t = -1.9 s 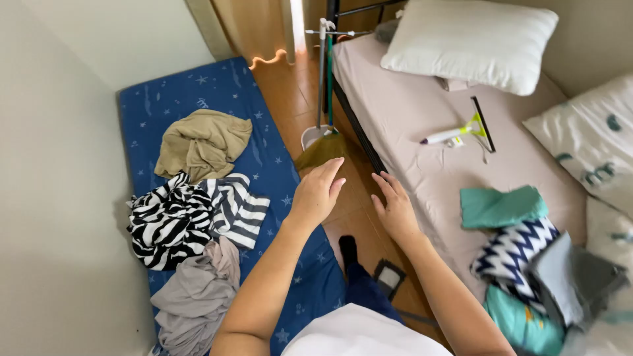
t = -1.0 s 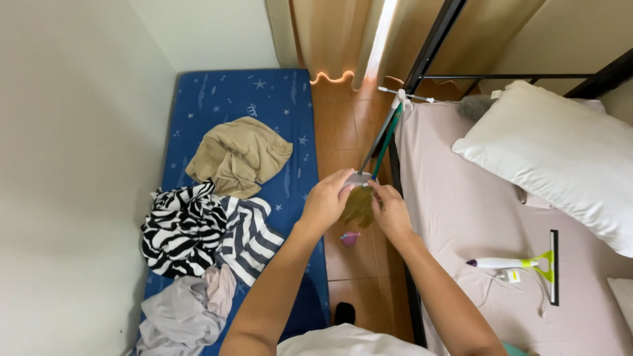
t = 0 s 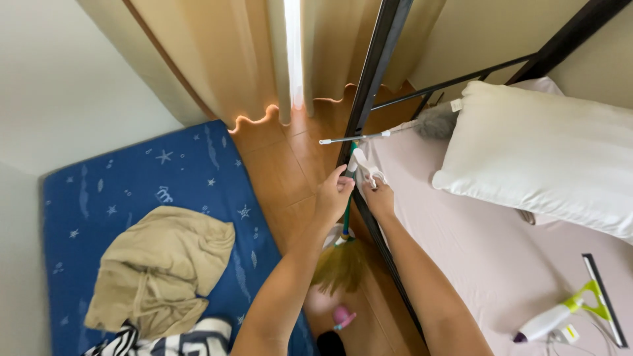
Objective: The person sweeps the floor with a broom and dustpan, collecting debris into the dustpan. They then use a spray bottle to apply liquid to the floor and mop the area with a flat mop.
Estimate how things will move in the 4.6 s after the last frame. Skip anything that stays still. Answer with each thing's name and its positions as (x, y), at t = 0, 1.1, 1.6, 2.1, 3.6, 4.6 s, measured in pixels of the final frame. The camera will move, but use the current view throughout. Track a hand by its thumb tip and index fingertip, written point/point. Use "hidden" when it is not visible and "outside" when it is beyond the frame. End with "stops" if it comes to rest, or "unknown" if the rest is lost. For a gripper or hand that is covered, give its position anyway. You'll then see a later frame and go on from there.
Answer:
straw broom with green handle: (346, 225) (357, 271) (302, 239) (289, 181) (295, 144) (298, 94)
white long-handled dustpan: (334, 231) (298, 271) (298, 271) (336, 264) (284, 126) (265, 83)
left hand: (352, 183)/(345, 166) (338, 277)/(348, 280) (269, 313)/(267, 300) (260, 208)/(260, 213) (203, 132)/(199, 139) (224, 101)/(228, 97)
right hand: (365, 182)/(368, 176) (332, 313)/(336, 300) (374, 283)/(380, 264) (409, 205)/(418, 215) (264, 208)/(270, 210) (267, 140)/(280, 145)

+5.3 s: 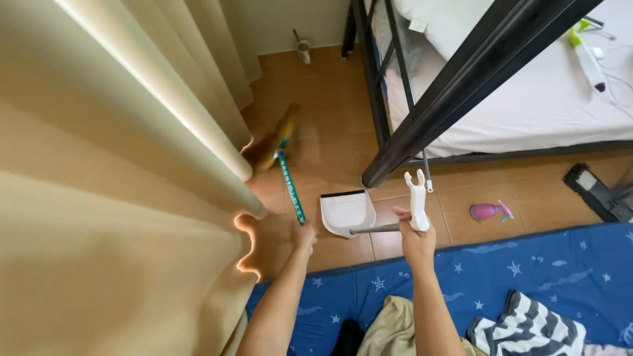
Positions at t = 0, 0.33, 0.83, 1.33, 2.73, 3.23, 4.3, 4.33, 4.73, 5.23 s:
straw broom with green handle: (283, 161) (308, 139) (331, 179) (328, 213) (380, 229) (404, 220) (439, 181) (437, 181) (501, 176) (515, 165)
white long-handled dustpan: (349, 217) (350, 201) (363, 207) (380, 217) (436, 215) (460, 208) (533, 162) (534, 162) (573, 165) (589, 158)
left hand: (309, 219)/(308, 218) (319, 188)/(318, 187) (321, 239)/(316, 231) (311, 293)/(307, 282) (364, 290)/(361, 286) (417, 280)/(409, 275) (452, 234)/(444, 223) (451, 233)/(443, 223) (472, 238)/(468, 226) (483, 207)/(484, 201)
right hand: (400, 217)/(400, 214) (417, 204)/(417, 201) (443, 211)/(449, 203) (447, 210)/(455, 208) (495, 216)/(501, 216) (526, 207)/(534, 208) (586, 181)/(595, 183) (587, 179)/(596, 182) (622, 189)/(630, 193) outside

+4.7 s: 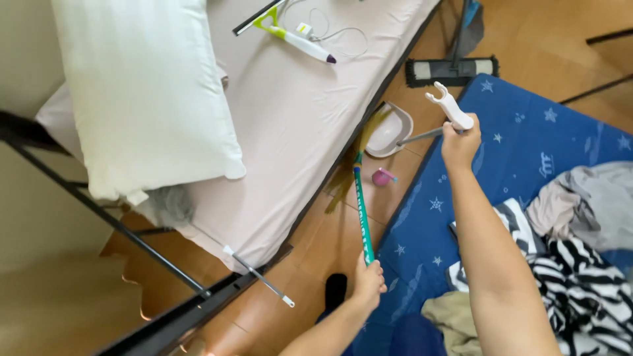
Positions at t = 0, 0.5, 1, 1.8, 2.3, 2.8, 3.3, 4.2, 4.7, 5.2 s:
straw broom with green handle: (357, 178) (363, 151) (370, 128) (389, 93) (403, 85) (397, 86) (324, 135) (317, 91) outside outside
white long-handled dustpan: (391, 133) (404, 107) (408, 104) (422, 77) (422, 77) (422, 77) (422, 77) (358, 88) (414, 22) outside
pink spray bottle: (382, 178) (382, 178) (382, 178) (382, 178) (391, 142) (401, 149) (322, 61) (285, 40) (285, 40) hidden
left hand: (377, 262)/(369, 248) (368, 216)/(366, 208) (368, 192)/(364, 186) (391, 156)/(397, 149) (397, 133)/(399, 134) (399, 141)/(403, 136) (335, 159)/(337, 156) (329, 124)/(331, 115) (364, 69)/(373, 58) outside
right hand: (449, 119)/(456, 119) (468, 96)/(477, 90) (481, 64)/(494, 54) (402, 158)/(403, 155) (392, 154)/(395, 149) (406, 158)/(407, 154) (358, 83)/(357, 76) (423, 55)/(451, 42) (505, 10)/(518, 9) outside

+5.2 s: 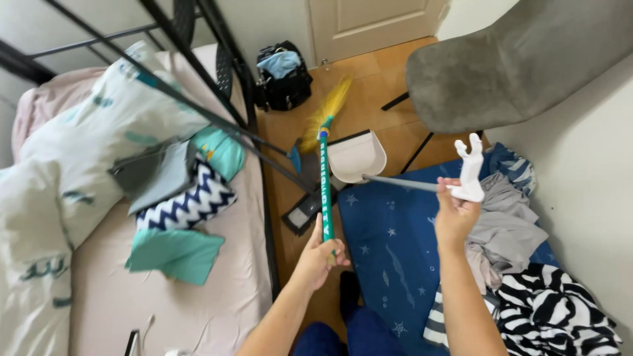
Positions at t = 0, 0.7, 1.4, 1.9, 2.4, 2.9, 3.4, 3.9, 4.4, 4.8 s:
straw broom with green handle: (323, 143) (356, 128) (368, 97) (370, 62) (416, 26) (434, 21) (451, 29) (430, 36) (448, 62) (465, 67)
white long-handled dustpan: (357, 161) (410, 106) (404, 79) (410, 28) (441, 21) (440, 19) (447, 18) (437, 15) (443, 22) (449, 59)
left hand: (337, 246)/(318, 215) (369, 167)/(368, 168) (370, 132)/(370, 132) (376, 103)/(368, 98) (386, 57)/(388, 56) (397, 39)/(400, 40) (414, 36)/(419, 39) (405, 41)/(404, 46) (413, 66)/(416, 70) (430, 64)/(429, 68)
right hand: (442, 184)/(455, 183) (444, 93)/(450, 90) (445, 74)/(452, 72) (451, 21)/(458, 16) (472, 12)/(476, 11) (476, 13)/(482, 15) (482, 12)/(486, 15) (459, 27)/(464, 29) (452, 48)/(457, 50) (455, 89)/(458, 92)

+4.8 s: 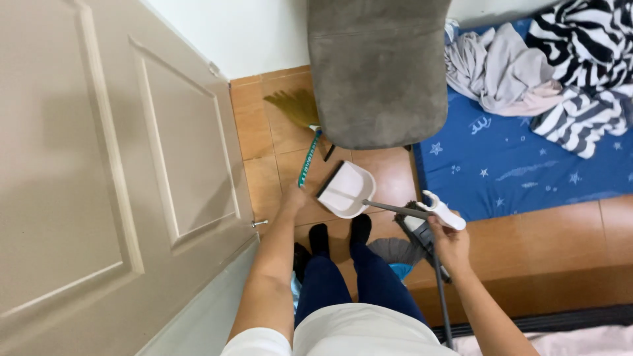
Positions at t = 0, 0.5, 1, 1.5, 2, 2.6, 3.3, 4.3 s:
straw broom with green handle: (316, 138) (333, 193) (394, 169) (418, 164) (428, 152) (430, 169) (423, 170) (393, 247)
white long-handled dustpan: (349, 192) (410, 192) (450, 209) (459, 206) (437, 185) (393, 219) (394, 224) (373, 237)
left hand: (303, 184)/(302, 182) (332, 238)/(330, 237) (374, 224)/(370, 211) (387, 201)/(385, 191) (352, 149)/(355, 145) (371, 152)/(372, 153) (384, 146)/(386, 147) (377, 154)/(386, 167)
right hand: (430, 218)/(432, 213) (470, 245)/(476, 244) (497, 260)/(502, 257) (490, 253)/(488, 254) (448, 251)/(450, 251) (355, 267)/(349, 267) (340, 255)/(346, 260) (321, 249)/(316, 235)

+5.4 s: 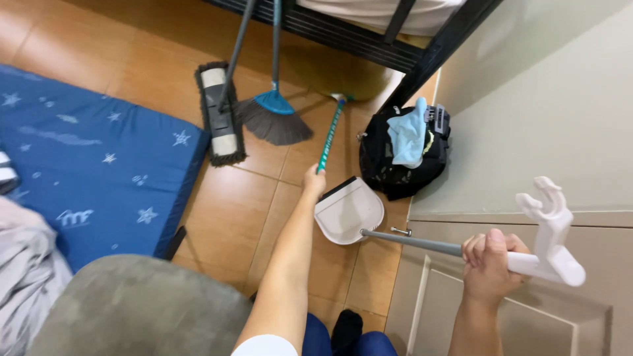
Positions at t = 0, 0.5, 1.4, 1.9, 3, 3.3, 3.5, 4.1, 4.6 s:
straw broom with green handle: (339, 107) (342, 203) (324, 268) (274, 289) (165, 342) outside outside hidden hidden
white long-handled dustpan: (351, 214) (370, 227) (372, 275) (373, 286) (276, 286) (258, 278) (252, 294) outside outside
left hand: (323, 168)/(318, 162) (331, 276)/(332, 278) (288, 353)/outside outside outside outside outside unknown
right hand: (495, 233)/(498, 256) (481, 256)/(476, 250) (479, 279)/(471, 269) (468, 304)/(465, 294) (328, 141)/(337, 130) (251, 129)/(257, 117) (221, 167)/(220, 155) outside outside

